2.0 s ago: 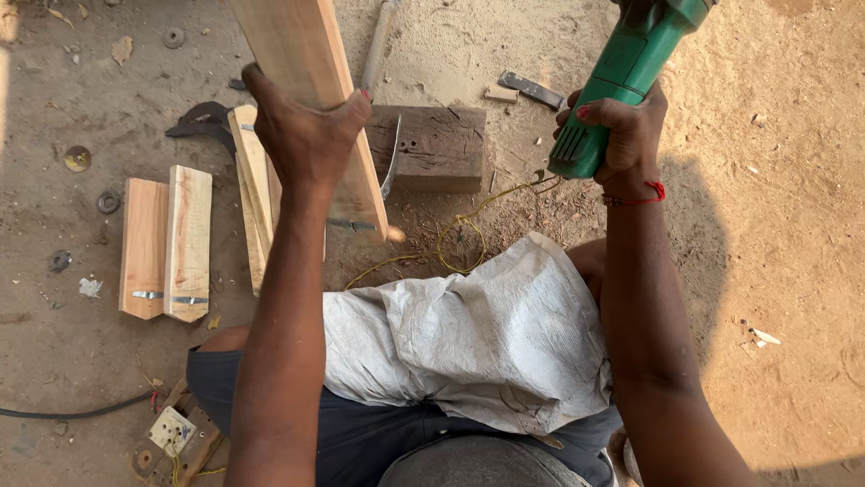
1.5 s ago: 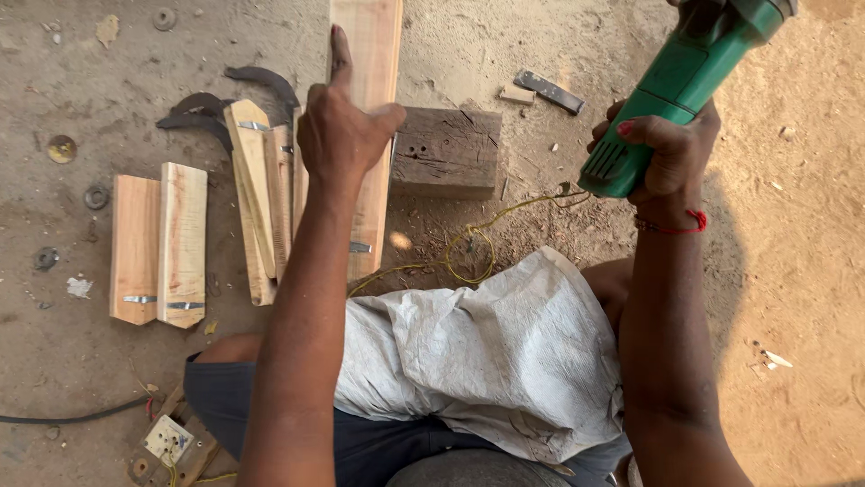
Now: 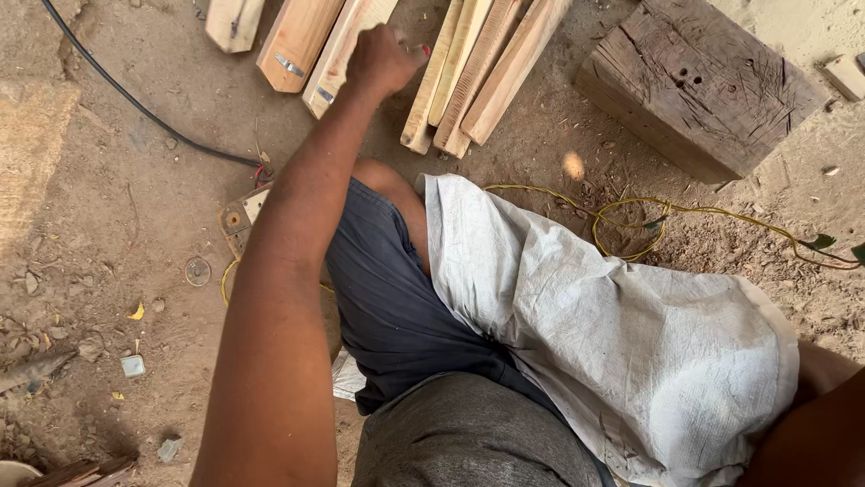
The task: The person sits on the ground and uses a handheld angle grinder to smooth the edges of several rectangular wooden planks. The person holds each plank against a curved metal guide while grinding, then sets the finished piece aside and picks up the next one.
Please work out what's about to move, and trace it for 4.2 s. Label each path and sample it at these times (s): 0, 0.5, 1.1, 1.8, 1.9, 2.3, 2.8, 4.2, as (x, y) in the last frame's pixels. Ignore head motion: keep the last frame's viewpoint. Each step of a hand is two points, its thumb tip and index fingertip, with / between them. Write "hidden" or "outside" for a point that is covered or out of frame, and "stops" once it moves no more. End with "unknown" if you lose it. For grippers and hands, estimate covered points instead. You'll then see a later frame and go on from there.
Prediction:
green angle grinder: hidden hidden outside (831, 189) (781, 164) (701, 151) (722, 142) (717, 139)
pale wooden plank with curved blade: (432, 78) (443, 41) (339, 99) (568, 195) (569, 195) (563, 194) (562, 191) (571, 164)
left hand: (433, 41)/(410, 36) (442, 61)/(423, 79) (258, 42)/(351, 23) (542, 213)/(538, 170) (546, 213)/(541, 169) (556, 214)/(552, 193) (570, 210)/(544, 156) (750, 176)/(744, 178)

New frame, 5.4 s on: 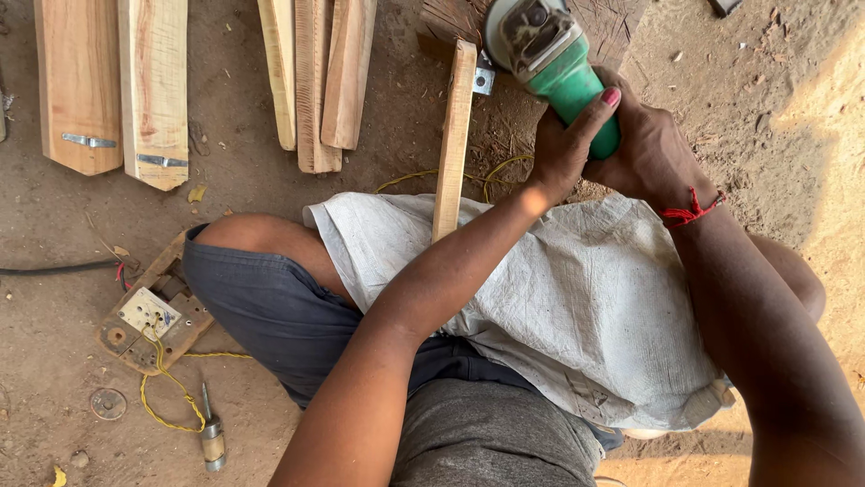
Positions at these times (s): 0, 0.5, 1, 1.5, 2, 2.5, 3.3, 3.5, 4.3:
green angle grinder: (564, 78) (569, 80) (573, 75) (572, 68) (574, 58) (544, 57) (523, 65) (522, 66) (538, 62)
left hand: (611, 93)/(607, 79) (617, 103)/(610, 84) (617, 99)/(611, 84) (616, 80)/(615, 72) (616, 71)/(612, 66) (585, 78)/(584, 75) (553, 76)/(550, 76) (554, 77)/(551, 74) (573, 79)/(572, 76)
right hand: (573, 156)/(594, 65) (575, 159)/(595, 74) (578, 154)/(603, 72) (574, 143)/(600, 58) (569, 134)/(599, 35) outside outside outside (725, 105)/(695, 105)

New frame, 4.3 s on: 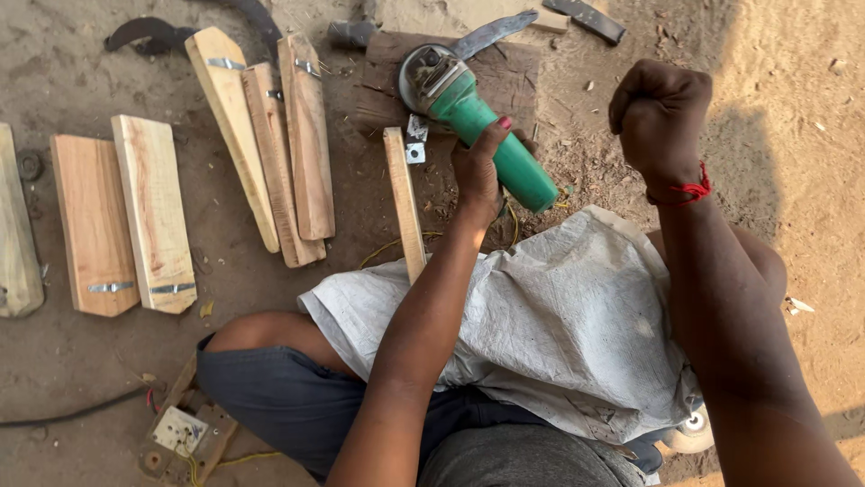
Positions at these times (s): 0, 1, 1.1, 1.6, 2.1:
green angle grinder: (473, 119) (495, 113) (496, 113) (498, 113) (508, 110)
left hand: (506, 125)/(508, 121) (533, 119)/(535, 115) stops
right hand: (645, 111)/(618, 118) (667, 121)/(632, 123) (667, 120)/(630, 124) (652, 123)/(616, 125) (535, 177)/(552, 110)

